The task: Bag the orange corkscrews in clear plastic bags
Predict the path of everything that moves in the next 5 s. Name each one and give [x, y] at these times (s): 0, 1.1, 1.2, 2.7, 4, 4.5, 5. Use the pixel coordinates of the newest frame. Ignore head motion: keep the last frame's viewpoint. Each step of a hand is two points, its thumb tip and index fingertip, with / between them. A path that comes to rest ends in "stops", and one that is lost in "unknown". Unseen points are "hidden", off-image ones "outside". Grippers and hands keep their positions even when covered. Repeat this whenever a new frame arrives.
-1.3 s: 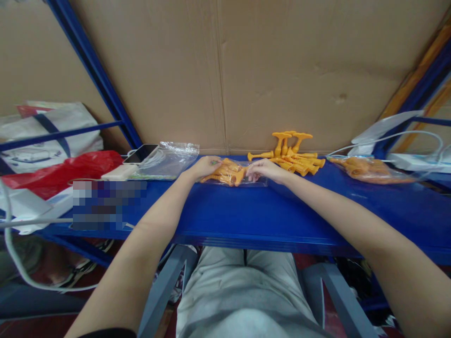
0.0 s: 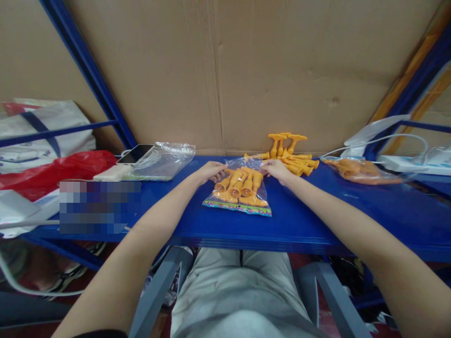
clear bag filled with orange corkscrews: [240, 186] [240, 190] [239, 190] [238, 197] hidden [365, 164] [366, 164]
left hand: [229, 166]/[226, 170] [225, 170]/[225, 165] [225, 170]/[225, 165] [228, 165]/[234, 171] [217, 160]/[224, 155] [219, 161]/[226, 156] [220, 163]/[227, 158]
right hand: [259, 167]/[259, 168] [256, 169]/[256, 165] [256, 170]/[256, 166] [246, 180]/[246, 180] unknown

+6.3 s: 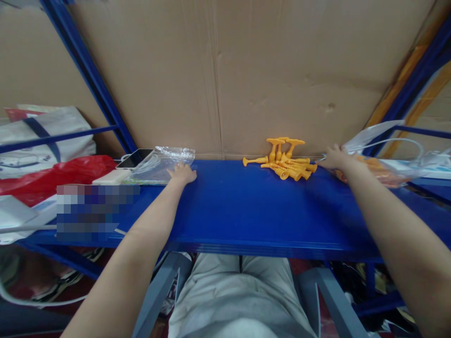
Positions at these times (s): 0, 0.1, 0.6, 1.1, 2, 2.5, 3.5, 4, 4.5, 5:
clear plastic bag with colorful header: [162, 165] [162, 165] [162, 165] [162, 164] [163, 164] [163, 164] [200, 149] [223, 170] stops
left hand: [196, 170]/[191, 165] [195, 170]/[190, 167] [193, 170]/[184, 168] [189, 164]/[174, 157] unknown

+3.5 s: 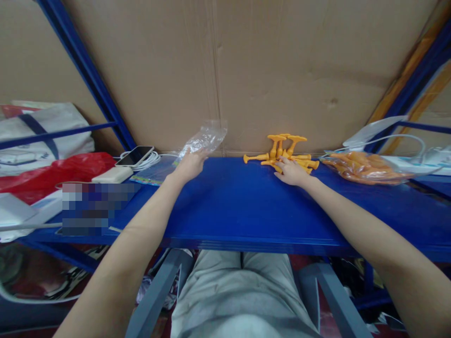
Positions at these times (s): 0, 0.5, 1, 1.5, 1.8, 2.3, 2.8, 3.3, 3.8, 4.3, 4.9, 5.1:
clear plastic bag with colorful header: [200, 146] [223, 167] [224, 166] [223, 167] [226, 167] [229, 167] [229, 167] [224, 167] stops
orange corkscrew: hidden hidden hidden hidden hidden hidden hidden hidden hidden [284, 156] [260, 160] [263, 164]
left hand: [203, 158]/[210, 153] [208, 179]/[228, 176] [225, 171]/[229, 166] [230, 176]/[234, 172] [233, 175]/[237, 170] [227, 170]/[233, 166] [225, 174]/[228, 167] [216, 176]/[219, 170] stops
right hand: [275, 171]/[273, 163] [275, 171]/[274, 164] [275, 171]/[274, 163] [264, 168]/[263, 154] [250, 178]/[243, 176] [253, 176]/[252, 179] [254, 176]/[250, 178] [275, 162]/[279, 163] [275, 173]/[280, 172] [279, 156]/[282, 158] [269, 164]/[266, 153] [270, 166]/[267, 157]

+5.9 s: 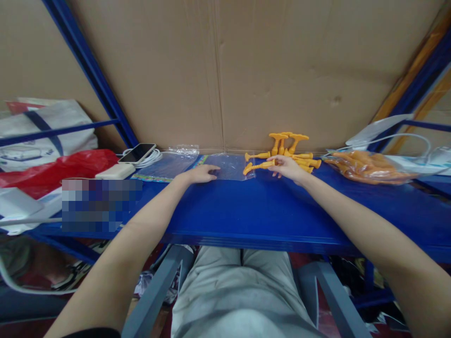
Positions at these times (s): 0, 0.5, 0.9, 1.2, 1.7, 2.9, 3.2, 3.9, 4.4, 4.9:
clear plastic bag with colorful header: [225, 166] [219, 165] [223, 165] [234, 166] [239, 168] [237, 169] stops
orange corkscrew: [260, 166] [258, 170] [256, 169] [257, 169] [253, 172] [227, 168] [226, 169] [226, 176] stops
left hand: [215, 177]/[221, 169] [239, 170]/[246, 169] [246, 165]/[245, 168] [260, 164]/[260, 167] unknown
right hand: [266, 168]/[264, 161] [264, 171]/[264, 170] [262, 173]/[261, 171] [259, 172]/[257, 168] [258, 175]/[260, 178] [238, 168]/[240, 171] [239, 174]/[233, 170] [234, 179]/[228, 174] [243, 170]/[243, 170] [290, 170]/[293, 168]

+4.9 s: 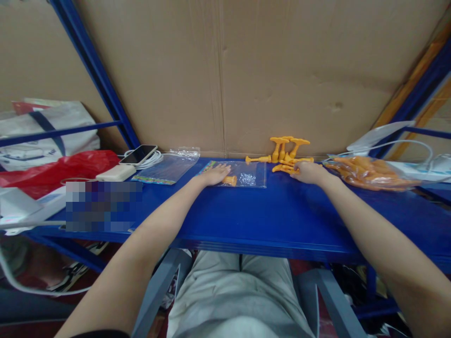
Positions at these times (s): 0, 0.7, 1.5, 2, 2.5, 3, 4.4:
orange corkscrew: hidden [293, 164] [258, 175] [247, 177] [233, 171] [234, 170] [229, 168]
left hand: [230, 168]/[231, 167] [230, 169]/[231, 167] [235, 171]/[237, 167] [236, 171]/[236, 166] [229, 157]/[231, 156] [228, 156]/[231, 159] [233, 170]/[233, 166]
right hand: [290, 174]/[293, 172] [287, 162]/[287, 158] [263, 176]/[261, 173] [252, 182]/[250, 180] [243, 173]/[240, 172] [244, 173]/[241, 165] [255, 177]/[250, 177]

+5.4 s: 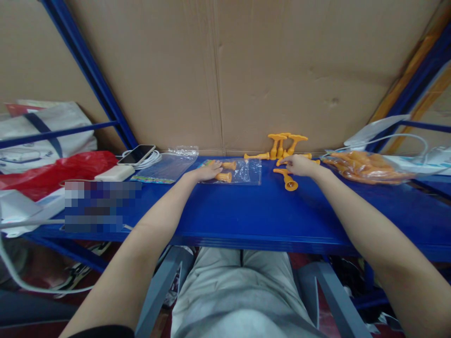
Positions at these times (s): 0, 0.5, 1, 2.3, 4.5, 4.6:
clear plastic bag with colorful header: [231, 172] [231, 172] [231, 172] [233, 175] [240, 177] [239, 178]
orange corkscrew: [288, 179] [275, 173] [278, 174] [260, 164] [245, 167] [244, 167]
left hand: [222, 169]/[222, 163] [222, 168]/[222, 163] [222, 168]/[223, 163] [226, 163]/[224, 171] [227, 156]/[231, 158] [225, 155]/[230, 156]
right hand: [288, 167]/[278, 166] [280, 175]/[280, 172] [290, 176]/[284, 174] [268, 166]/[269, 162] [253, 172]/[256, 165] [253, 172]/[256, 168]

